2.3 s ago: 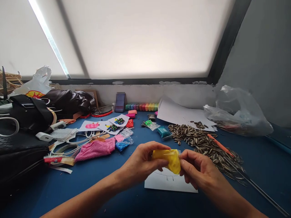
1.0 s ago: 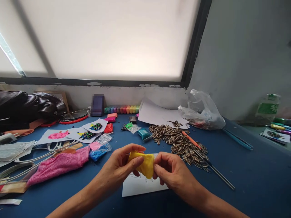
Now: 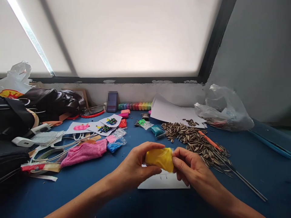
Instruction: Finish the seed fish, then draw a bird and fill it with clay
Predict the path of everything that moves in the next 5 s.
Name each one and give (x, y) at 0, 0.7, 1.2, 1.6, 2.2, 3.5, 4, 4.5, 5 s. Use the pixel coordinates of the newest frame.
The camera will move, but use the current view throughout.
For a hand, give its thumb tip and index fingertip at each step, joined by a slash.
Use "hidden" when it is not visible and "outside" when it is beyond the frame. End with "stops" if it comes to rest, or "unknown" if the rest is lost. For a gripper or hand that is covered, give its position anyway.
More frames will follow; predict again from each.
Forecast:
yellow clay packet: (161, 159) (159, 156) (144, 141) (145, 140) (146, 140) (142, 140) stops
clear bag of pink clay: (114, 137) (114, 137) (114, 137) (114, 137) (114, 137) (131, 121) (156, 167) (158, 160) (157, 160)
left hand: (164, 172)/(165, 149) (162, 153)/(162, 149) (143, 139)/(144, 137) (143, 143)/(147, 138) (142, 140)/(142, 131) (130, 124)/(132, 128) (163, 148)/(160, 150) (165, 156)/(157, 163) (163, 152)/(156, 164)
right hand: (169, 156)/(171, 165) (168, 151)/(167, 160) (169, 163)/(164, 166) (169, 166)/(163, 170) (170, 167)/(164, 172) (170, 168)/(164, 175) (166, 158)/(163, 169) (169, 154)/(168, 165) (168, 153)/(167, 168)

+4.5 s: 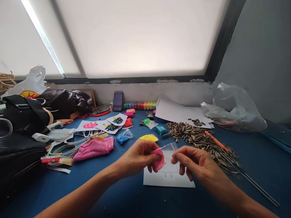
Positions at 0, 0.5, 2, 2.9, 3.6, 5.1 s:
clear bag of pink clay: (164, 158) (162, 159) (172, 157) (171, 160) stops
left hand: (170, 155)/(162, 161) (168, 151)/(162, 162) (180, 161)/(168, 159) (175, 151)/(171, 159) (170, 150)/(166, 160) (175, 160)/(174, 160)

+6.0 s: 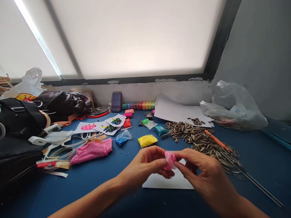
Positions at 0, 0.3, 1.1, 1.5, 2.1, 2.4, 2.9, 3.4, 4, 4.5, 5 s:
clear bag of pink clay: (170, 161) (169, 162) (168, 161) (167, 161) (159, 157) (160, 160) (164, 160) (165, 163) (133, 157) (127, 150) (127, 150)
small piece of pink clay: hidden hidden hidden hidden (175, 163) (174, 156) (181, 149) (183, 147) (175, 149) (172, 153) (169, 156)
white paper with bird drawing: (168, 176) (168, 176) (168, 176) (168, 176) (168, 176) (168, 176) (168, 176) (168, 176) (168, 176) (165, 170) (164, 170)
left hand: (173, 159)/(172, 160) (172, 159)/(170, 163) (179, 165)/(169, 162) (176, 161)/(175, 156) (168, 159)/(168, 155) (164, 160)/(169, 156) (171, 160)/(167, 148) (170, 160)/(164, 154) (134, 143)/(138, 147) (148, 159)/(158, 158) (148, 158)/(157, 154)
right hand: (175, 161)/(168, 158) (173, 163)/(166, 161) (171, 167)/(168, 173) (172, 165)/(166, 165) (171, 164)/(173, 173) (175, 158)/(173, 164) (171, 155)/(179, 155) (173, 152)/(180, 151) (176, 145)/(171, 152) (171, 157)/(177, 169) (172, 158)/(165, 159)

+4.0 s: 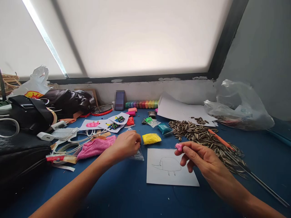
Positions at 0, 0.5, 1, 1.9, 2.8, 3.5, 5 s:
clear bag of pink clay: (137, 154) (127, 148) stops
small piece of pink clay: (179, 147) (176, 151) (173, 154) (163, 161) (161, 165) (162, 169) (162, 172)
left hand: (138, 141)/(141, 145) (152, 157)/(161, 156) (152, 156)/(161, 153) (155, 152)/(161, 154) (155, 156)/(160, 159) (153, 157)/(161, 161) (152, 149)/(158, 149)
right hand: (181, 143)/(176, 150) (175, 155)/(181, 167) (176, 156)/(169, 157) (175, 169)/(159, 163) (174, 179)/(159, 169) (176, 186)/(164, 182) (170, 170)/(175, 181)

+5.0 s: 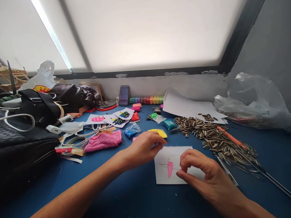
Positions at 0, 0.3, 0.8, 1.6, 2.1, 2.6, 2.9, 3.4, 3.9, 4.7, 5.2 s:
small piece of pink clay: (170, 168) (170, 168) (170, 166) (169, 165) (171, 166) (171, 166) (171, 166) (171, 166) (176, 158) stops
white paper with bird drawing: (175, 165) (175, 165) (175, 165) (175, 165) (175, 165) (178, 167) (177, 160) (180, 157) stops
left hand: (159, 144)/(165, 145) (159, 156)/(168, 156) (160, 156)/(167, 158) (159, 156)/(166, 159) (159, 154)/(168, 151) (160, 153)/(163, 152) (160, 154)/(157, 158) (170, 167)/(175, 154) (171, 168)/(176, 155) (171, 167)/(175, 156) (171, 168)/(176, 158)
right hand: (179, 167)/(185, 178) (180, 170)/(169, 175) (182, 171)/(174, 180) (172, 167)/(173, 177) (181, 157)/(175, 166) (180, 156)/(189, 167) (183, 152)/(182, 161) (189, 159)/(179, 160) (200, 172)/(175, 161) (190, 177)/(174, 170) (190, 168)/(174, 160)

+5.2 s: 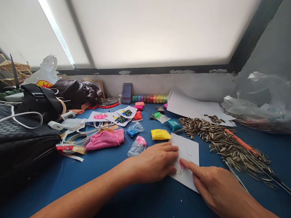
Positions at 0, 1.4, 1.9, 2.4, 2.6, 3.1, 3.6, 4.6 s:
left hand: (176, 172)/(181, 162) (175, 172)/(181, 160) (175, 171)/(180, 160) (175, 171)/(180, 161) (175, 172)/(181, 159) (175, 172)/(181, 161) (175, 171)/(182, 161) (174, 171)/(182, 153)
right hand: (196, 173)/(178, 163) (201, 186)/(178, 166) (204, 182)/(178, 161) (207, 187)/(181, 163) (206, 187)/(182, 165) (206, 184)/(181, 161) (207, 185)/(181, 165) (200, 177)/(179, 162)

